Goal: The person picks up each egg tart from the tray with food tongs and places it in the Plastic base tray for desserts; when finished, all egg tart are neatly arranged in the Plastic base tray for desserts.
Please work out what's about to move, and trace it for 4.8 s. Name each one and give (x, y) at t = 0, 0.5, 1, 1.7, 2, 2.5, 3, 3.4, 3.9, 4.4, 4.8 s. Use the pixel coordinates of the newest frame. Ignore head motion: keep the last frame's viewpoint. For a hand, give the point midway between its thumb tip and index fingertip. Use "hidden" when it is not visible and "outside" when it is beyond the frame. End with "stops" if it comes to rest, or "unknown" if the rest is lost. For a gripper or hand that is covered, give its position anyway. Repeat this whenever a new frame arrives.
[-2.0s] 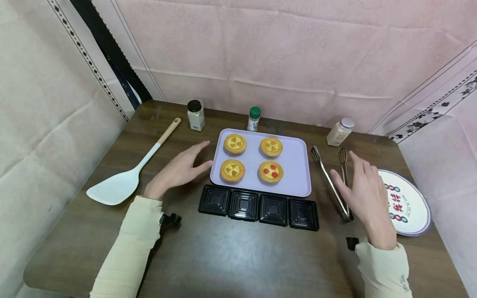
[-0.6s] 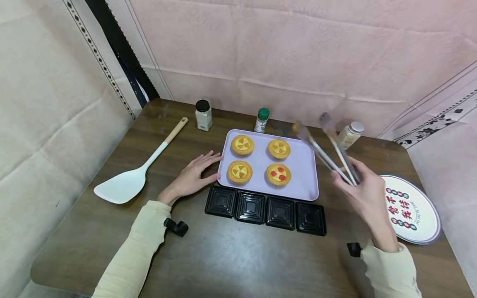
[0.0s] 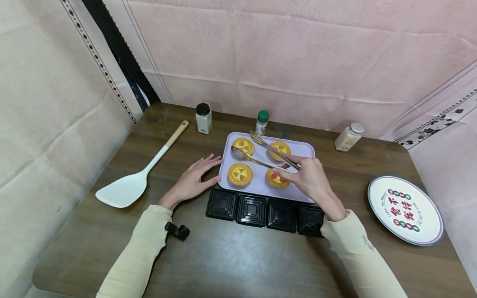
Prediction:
metal food tongs: (268, 156) (267, 157) (267, 157) (266, 161) (262, 195) (258, 210) (257, 210) (286, 169) (298, 162) stops
egg tart with yellow topping: (243, 148) (243, 148) (243, 148) (234, 150) (223, 187) (222, 201) stops
right hand: (277, 165) (274, 166) (275, 166) (279, 172) (275, 202) (272, 214) (271, 214) (298, 180) (308, 169) stops

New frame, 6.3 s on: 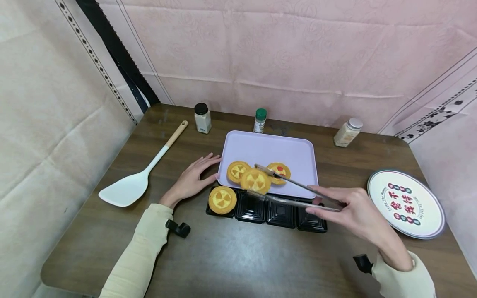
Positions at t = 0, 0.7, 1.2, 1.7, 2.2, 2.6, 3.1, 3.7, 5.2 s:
metal food tongs: (295, 194) (287, 211) (286, 211) (290, 207) (273, 179) (265, 179) (265, 181) (266, 181) (330, 213)
egg tart with yellow topping: (255, 182) (252, 204) stops
egg tart with yellow topping: (238, 172) (238, 172) (238, 172) (238, 172) (238, 172) (238, 172) (238, 172) (239, 171) (285, 200)
right hand: (309, 201) (301, 217) (301, 217) (304, 213) (285, 187) (276, 186) (276, 188) (277, 189) (346, 222)

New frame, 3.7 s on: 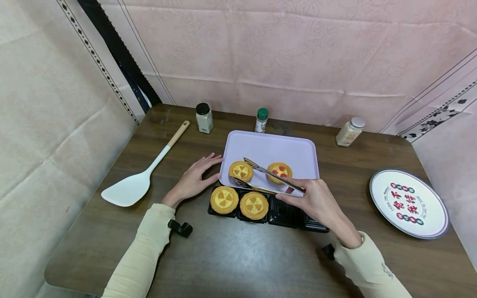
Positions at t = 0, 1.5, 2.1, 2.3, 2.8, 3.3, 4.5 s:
metal food tongs: (268, 180) (333, 213) (325, 221) (325, 221) (329, 217) (317, 187) (311, 186)
egg tart with yellow topping: (241, 171) (287, 199) (285, 208) stops
right hand: (278, 189) (349, 222) (341, 227) (341, 228) (343, 224) (328, 196) (322, 193)

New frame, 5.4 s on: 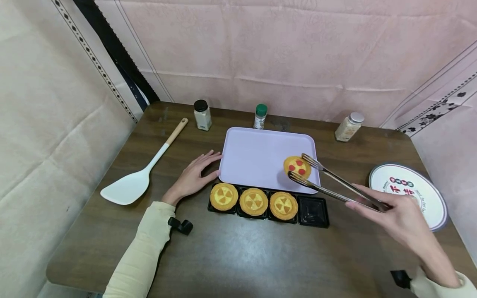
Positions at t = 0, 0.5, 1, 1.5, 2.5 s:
metal food tongs: (338, 185) (369, 225) (364, 229) (366, 228) (353, 169)
egg tart with red topping: (297, 168) (319, 204) (315, 209) stops
right hand: (351, 198) (388, 239) (382, 242) (383, 238) (362, 176)

